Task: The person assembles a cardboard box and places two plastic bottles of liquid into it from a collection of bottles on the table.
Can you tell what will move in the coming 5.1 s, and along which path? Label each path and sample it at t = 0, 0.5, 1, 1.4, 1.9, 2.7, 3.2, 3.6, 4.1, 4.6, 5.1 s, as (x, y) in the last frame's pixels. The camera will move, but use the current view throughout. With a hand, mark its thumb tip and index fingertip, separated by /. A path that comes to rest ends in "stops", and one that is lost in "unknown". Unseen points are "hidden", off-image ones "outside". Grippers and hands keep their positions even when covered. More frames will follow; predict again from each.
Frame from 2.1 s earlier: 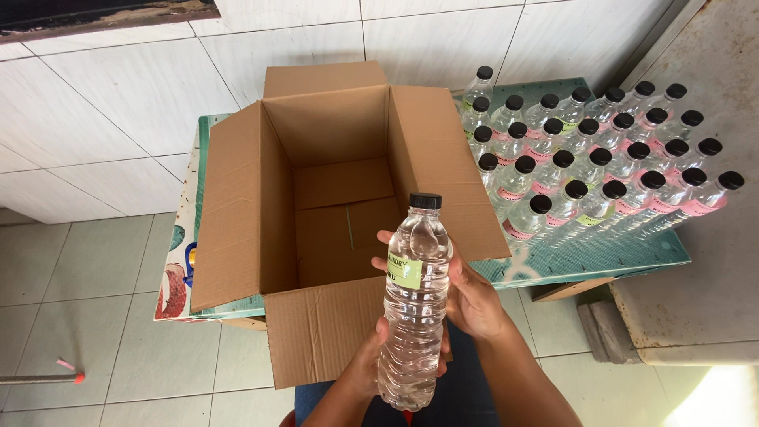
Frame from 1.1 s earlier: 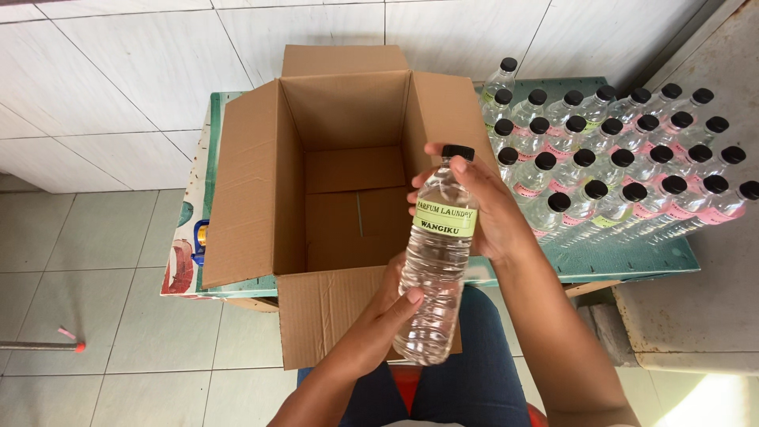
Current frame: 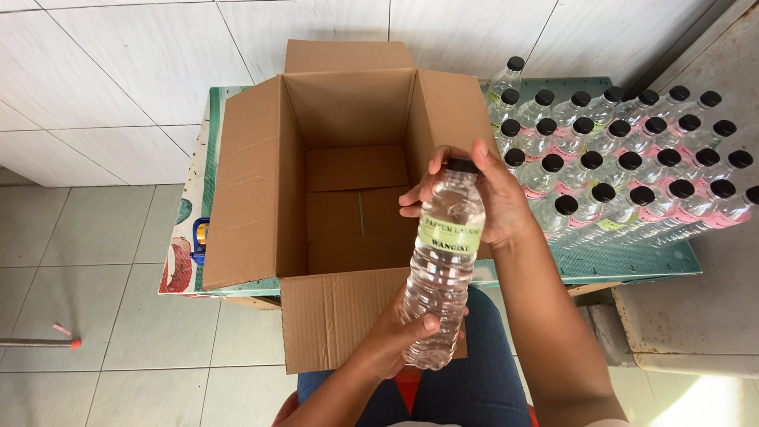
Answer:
clear bottle with green label: (442, 267) (434, 284) (403, 298) (412, 300) (411, 303) (412, 303) (414, 302) (427, 303) (428, 276) (417, 202) (335, 116)
left hand: (435, 321)/(449, 287) (413, 337)/(455, 316) (359, 336)/(440, 327) (369, 338)/(452, 332) (366, 334)/(449, 333) (366, 335)/(448, 333) (371, 337)/(449, 326) (391, 351)/(446, 355) (424, 340)/(436, 281) (404, 286)/(381, 185) (394, 278)/(366, 275)
right hand: (480, 142)/(437, 174) (488, 154)/(414, 183) (467, 253)/(392, 205) (462, 263)/(406, 214) (467, 255)/(410, 215) (460, 265)/(408, 214) (452, 254)/(404, 205) (469, 204)/(423, 201) (454, 220)/(415, 170) (431, 160)/(417, 134) (334, 87)/(338, 63)

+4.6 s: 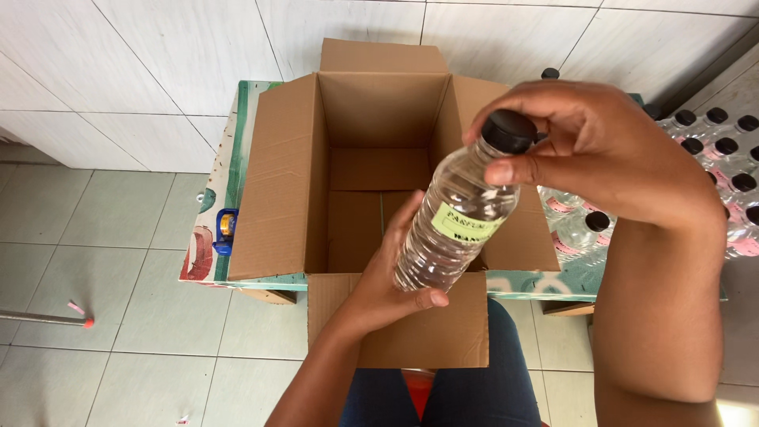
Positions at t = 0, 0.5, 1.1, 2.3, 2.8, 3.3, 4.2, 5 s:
clear bottle with green label: (458, 213) (386, 129) (343, 140) (337, 135) stops
open cardboard box: (379, 193) (374, 189) (364, 182) (360, 177) (358, 175) (357, 175) (366, 179) (393, 195)
left hand: (443, 298)/(418, 194) (417, 287)/(389, 282) (414, 277)/(384, 284) (409, 274)/(380, 288) (409, 272)/(380, 286) (408, 273)/(379, 287) (410, 274)/(381, 279) (419, 286)/(387, 287)
right hand: (485, 174)/(469, 147) (379, 94)/(386, 71) (331, 122)/(331, 109) (325, 123)/(331, 82) (328, 124)/(336, 95) (325, 110)/(330, 84) (321, 113)/(317, 68) (466, 234)/(499, 195)

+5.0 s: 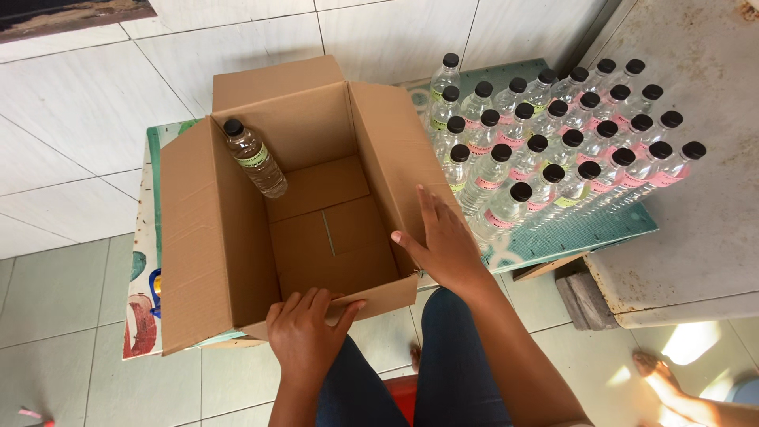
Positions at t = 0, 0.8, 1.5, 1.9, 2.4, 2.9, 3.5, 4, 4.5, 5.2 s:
left hand: (362, 298)/(331, 309) (377, 300)/(344, 305) (378, 317)/(355, 284) (383, 315)/(355, 302) (374, 311)/(344, 312) (389, 309)/(362, 307) (386, 315)/(366, 296) (386, 313)/(374, 296) stops
right hand: (395, 235)/(420, 187) (413, 250)/(405, 198) (444, 236)/(441, 201) (456, 235)/(451, 204) (431, 246)/(422, 222) (433, 238)/(422, 218) (437, 240)/(433, 212) (442, 237)/(439, 209) stops

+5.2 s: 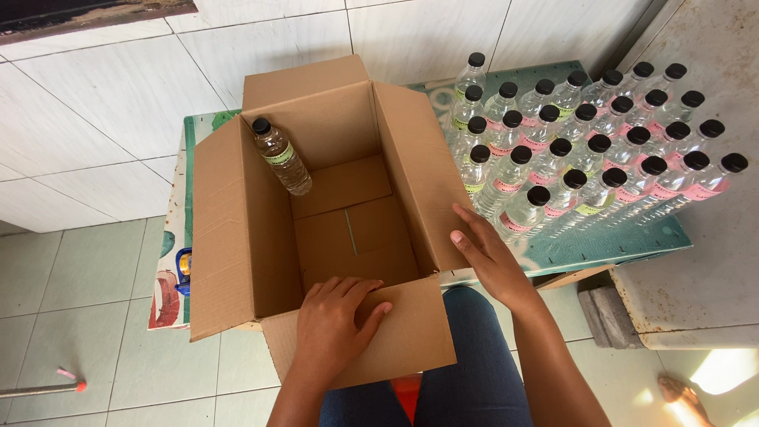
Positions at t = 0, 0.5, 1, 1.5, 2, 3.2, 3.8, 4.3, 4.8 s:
left hand: (387, 302)/(379, 284) (285, 232)/(234, 206) (264, 202)/(240, 164) (254, 211)/(234, 167) (254, 200)/(234, 164) (331, 317)/(318, 306) (335, 302)/(313, 313) (405, 317)/(395, 266) (473, 279)/(456, 244)
right hand: (455, 233)/(454, 206) (387, 207)/(410, 167) (394, 179)/(393, 136) (401, 185)/(393, 141) (399, 185)/(391, 142) (399, 298)/(399, 283) (401, 286)/(401, 279) (494, 233)/(494, 206) (524, 209)/(538, 180)

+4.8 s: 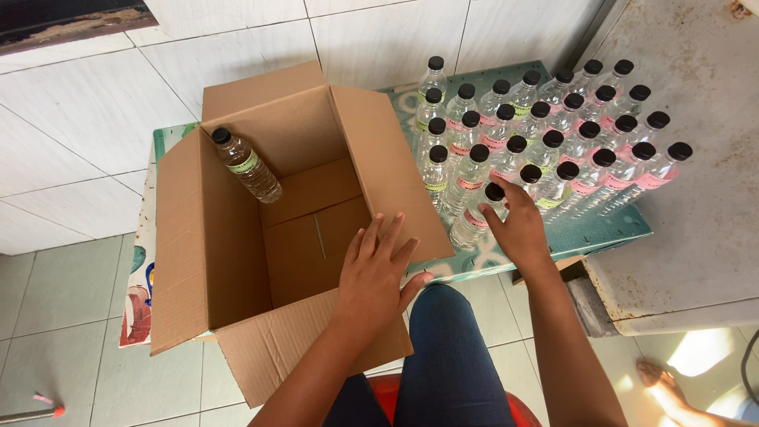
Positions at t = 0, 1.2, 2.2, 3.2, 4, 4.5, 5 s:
clear bottle with pink label: (476, 219) (507, 267) (369, 270) (337, 301) (366, 325) (340, 274) (361, 275)
left hand: (430, 275)/(415, 242) (438, 312)/(442, 250) (381, 324)/(367, 278) (313, 332)/(381, 325) (330, 358)/(406, 343) (306, 301)/(377, 299) (299, 295)/(323, 328)
right hand: (482, 205)/(493, 176) (583, 216)/(564, 152) (371, 251)/(372, 202) (358, 256)/(340, 227) (373, 219)/(354, 225) (350, 218)/(299, 246) (366, 225)/(323, 236)

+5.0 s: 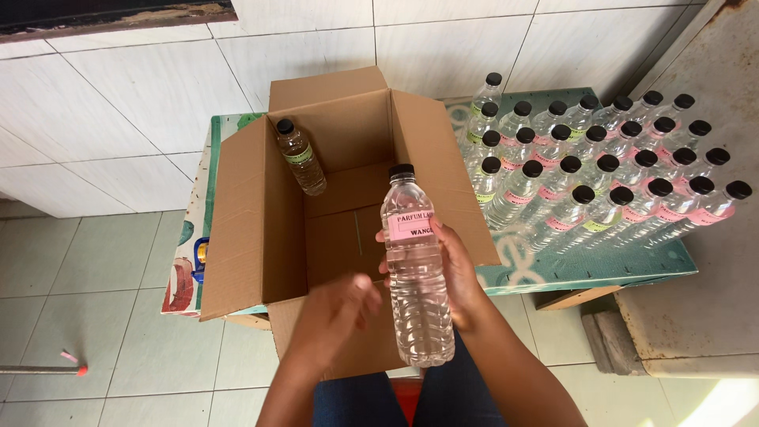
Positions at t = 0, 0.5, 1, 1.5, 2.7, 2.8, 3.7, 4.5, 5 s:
clear bottle with pink label: (416, 268) (390, 282) (383, 288) (382, 289) (339, 267) (341, 266) (350, 334) (357, 312) (370, 300)
left hand: (363, 276)/(376, 312) (385, 258)/(370, 224) (360, 270)/(359, 233) (359, 269)/(364, 232) (308, 269)/(303, 228) (314, 275)/(305, 233) (273, 270)/(285, 295) (284, 279)/(341, 244) (293, 255)/(365, 241)
right hand: (433, 219)/(386, 225) (418, 238)/(401, 204) (396, 248)/(385, 209) (401, 251)/(386, 216) (358, 341)/(389, 241) (362, 334)/(374, 249) (387, 392)/(362, 319) (380, 372)/(369, 307) (413, 353)/(375, 325)

